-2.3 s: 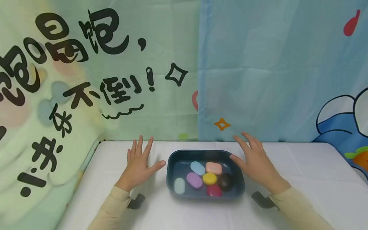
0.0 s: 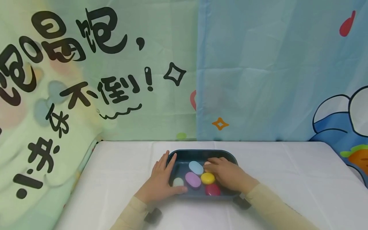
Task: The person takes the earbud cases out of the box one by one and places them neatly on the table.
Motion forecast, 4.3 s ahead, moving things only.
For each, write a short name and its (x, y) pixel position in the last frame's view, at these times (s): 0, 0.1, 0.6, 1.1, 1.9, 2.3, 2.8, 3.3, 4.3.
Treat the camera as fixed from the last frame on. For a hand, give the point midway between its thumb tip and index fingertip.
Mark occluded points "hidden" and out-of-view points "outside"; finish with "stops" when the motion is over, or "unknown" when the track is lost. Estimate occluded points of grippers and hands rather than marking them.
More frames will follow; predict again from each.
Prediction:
pink earbud case: (209, 166) (210, 166) (210, 169) (213, 168) (219, 161) (227, 155) (237, 151) (243, 152) (247, 160)
right hand: (219, 167) (219, 167) (217, 166) (219, 163) (227, 157) (234, 152) (244, 148) (249, 149) (253, 155)

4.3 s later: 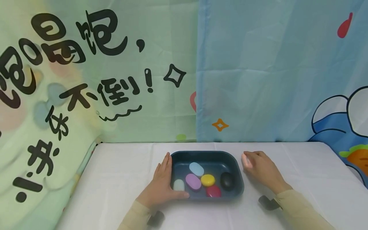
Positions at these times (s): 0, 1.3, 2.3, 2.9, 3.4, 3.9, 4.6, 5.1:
black earbud case: (228, 181) (228, 181) (228, 181) (228, 181) (223, 181) (223, 181) (222, 177) (225, 171)
right hand: (253, 155) (250, 152) (232, 167) (229, 177) (231, 179) (232, 177) (231, 173) (233, 167)

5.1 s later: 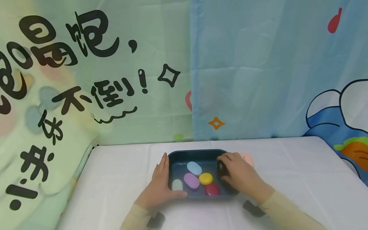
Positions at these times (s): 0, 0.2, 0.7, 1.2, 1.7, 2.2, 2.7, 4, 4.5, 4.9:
black earbud case: (223, 169) (225, 167) (232, 162) (243, 158) (253, 157) (258, 157) stops
right hand: (230, 165) (231, 162) (238, 157) (248, 154) (258, 153) (262, 152) (264, 154) (263, 155) (257, 151) (247, 151)

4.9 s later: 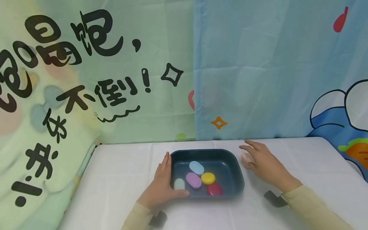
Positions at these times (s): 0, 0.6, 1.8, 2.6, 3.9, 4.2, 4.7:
yellow earbud case: (208, 178) (208, 178) (207, 178) (208, 177) (225, 164) (230, 161) (243, 159)
right hand: (250, 151) (234, 157) (214, 172) (215, 173) (230, 161) (236, 158) (248, 155)

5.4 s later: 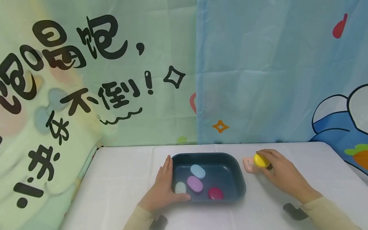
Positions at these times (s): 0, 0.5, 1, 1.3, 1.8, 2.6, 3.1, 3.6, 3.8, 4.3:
yellow earbud case: (262, 160) (269, 150) (276, 152) (277, 155) stops
right hand: (265, 158) (271, 149) (278, 150) (280, 153) (280, 156) (276, 151) (256, 153) (238, 165) (233, 168) (225, 178)

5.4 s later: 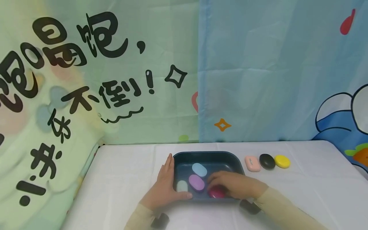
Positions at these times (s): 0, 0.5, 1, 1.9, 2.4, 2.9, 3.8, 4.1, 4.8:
crimson earbud case: (217, 192) (216, 189) (216, 181) (239, 174) (254, 171) (258, 174) (256, 180) stops
right hand: (225, 188) (225, 185) (224, 177) (244, 171) (260, 171) (264, 172) (262, 176) (262, 176) (253, 170)

